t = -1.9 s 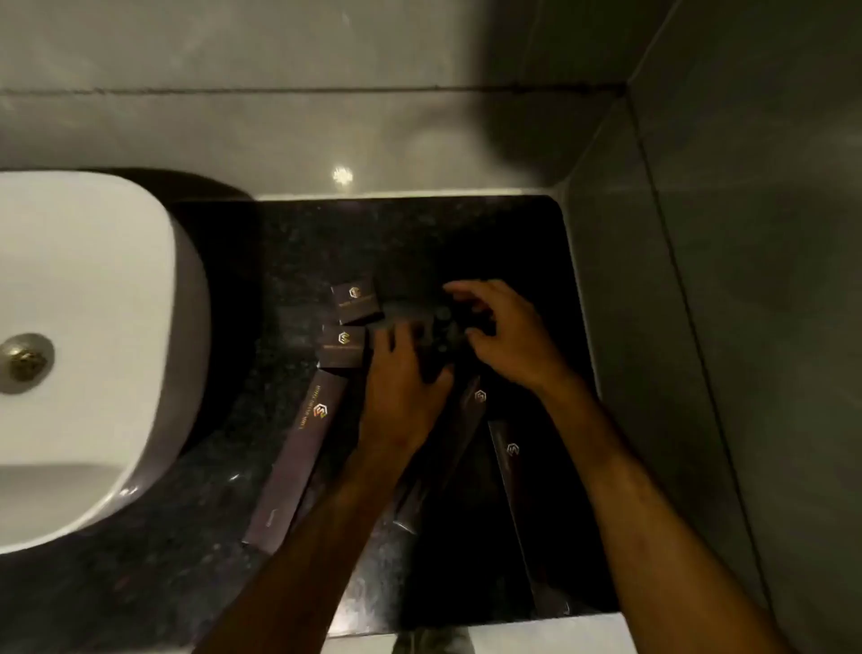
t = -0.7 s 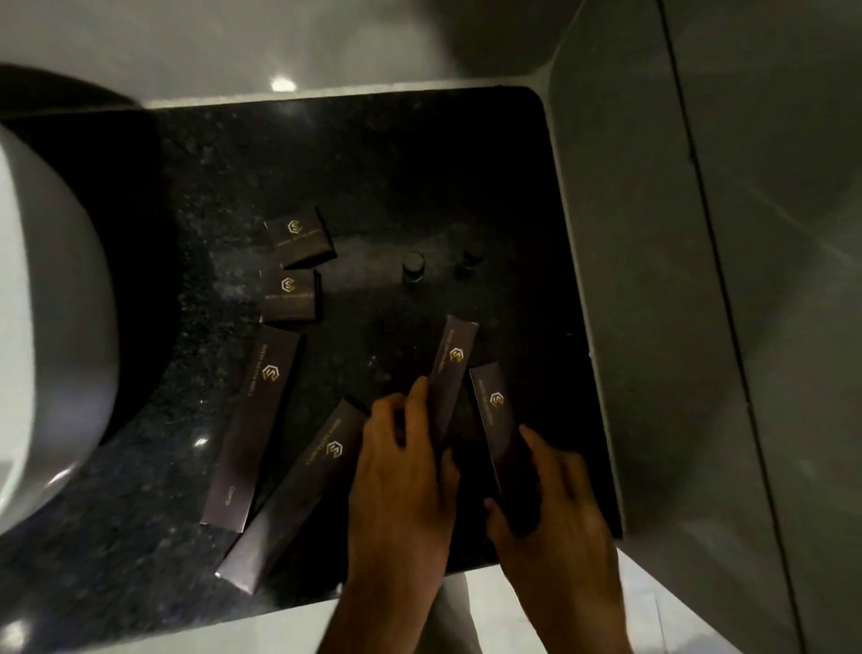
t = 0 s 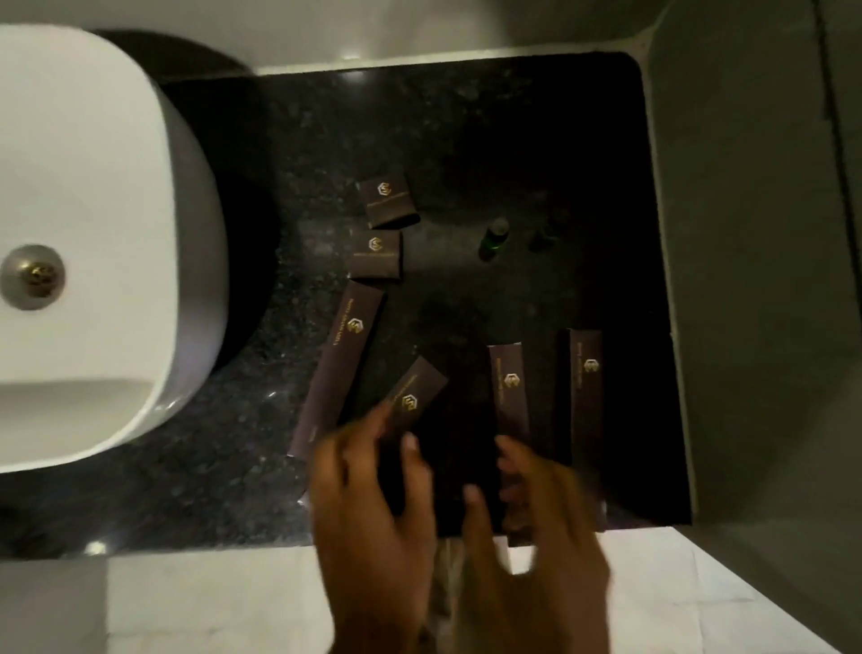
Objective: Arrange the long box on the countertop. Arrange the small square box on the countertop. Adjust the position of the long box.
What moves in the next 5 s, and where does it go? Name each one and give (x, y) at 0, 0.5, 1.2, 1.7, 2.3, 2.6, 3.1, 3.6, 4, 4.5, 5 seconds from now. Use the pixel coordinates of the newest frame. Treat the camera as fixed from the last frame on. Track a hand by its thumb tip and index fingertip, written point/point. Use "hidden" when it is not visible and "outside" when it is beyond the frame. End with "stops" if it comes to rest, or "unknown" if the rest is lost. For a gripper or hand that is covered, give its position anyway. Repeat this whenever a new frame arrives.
long brown box with gold logo: (337, 371) (343, 435) (358, 446) stops
long brown box with gold logo: (391, 423) (419, 416) (434, 443) (434, 443) (434, 443) (434, 443) (434, 443) (434, 443) (434, 443) (427, 435) (417, 432)
small square brown box: (374, 253) (374, 253) (374, 253) (357, 249) (337, 273) stops
small square brown box: (388, 198) (388, 198) (388, 198) (398, 197) (400, 264) stops
left hand: (419, 443)/(389, 402) (369, 474)/(320, 442) (349, 409)/(314, 373) (361, 288)/(339, 228) (345, 311)/(332, 244) (353, 302)/(336, 235) (351, 303)/(340, 236) (351, 302)/(340, 235) (332, 370)/(283, 301) (358, 496)/(342, 425) (353, 500)/(340, 424)
right hand: (461, 500)/(494, 438) (391, 449)/(405, 393) (411, 386)/(413, 331) (420, 218)/(404, 175) (413, 299)/(405, 239) (415, 302)/(408, 243) (415, 299)/(408, 241) (416, 298)/(408, 239) (426, 396)/(434, 314) (410, 531)/(421, 434) (413, 507)/(421, 420)

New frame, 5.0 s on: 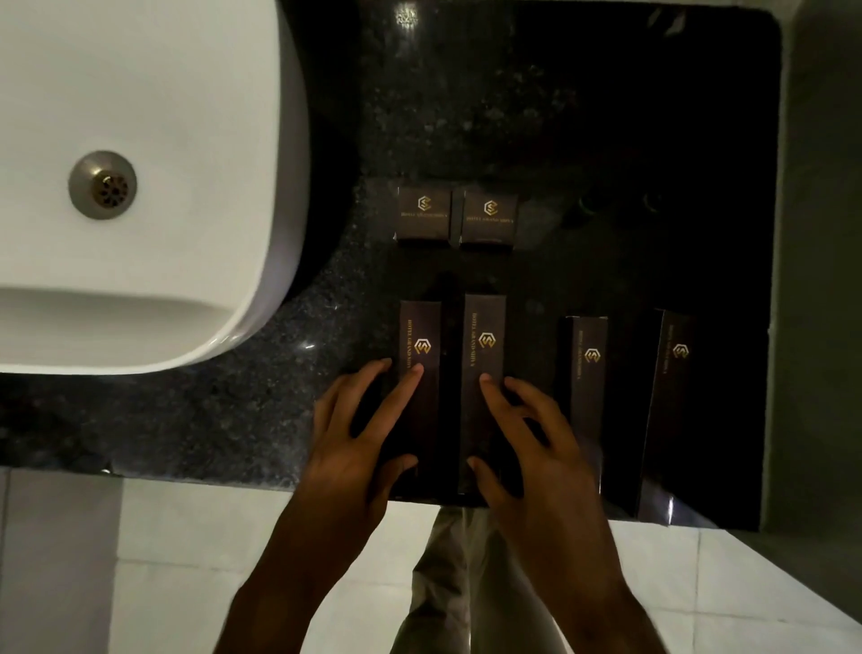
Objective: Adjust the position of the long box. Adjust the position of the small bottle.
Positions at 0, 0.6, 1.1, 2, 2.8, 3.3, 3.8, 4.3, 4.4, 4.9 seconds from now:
small green bottle with dark cap: (583, 209) (583, 209) (583, 209) (583, 209) (583, 209) (583, 209) (583, 209) (583, 209) (583, 209) (609, 239)
small dark bottle: (648, 205) (648, 205) (648, 205) (648, 205) (648, 205) (648, 205) (648, 205) (648, 205) (648, 205) (659, 244)
long brown box with gold logo: (481, 398) (480, 401) (480, 404) (520, 408) stops
left hand: (412, 456)/(409, 377) (406, 451)/(401, 378) (406, 452)/(402, 377) (505, 451)/(493, 363) (610, 496)/(607, 381) (607, 486)/(606, 374) (607, 493)/(613, 376) (617, 297)/(591, 214) (613, 250)/(583, 170) (603, 260)/(612, 222)
right hand: (471, 472)/(493, 384) (467, 479)/(490, 391) (469, 482)/(489, 393) (645, 463)/(677, 396) (665, 482)/(693, 405) (668, 474)/(695, 397) (667, 472)/(695, 399) (716, 283)/(761, 224) (667, 237)/(715, 176) (652, 258)/(666, 226)

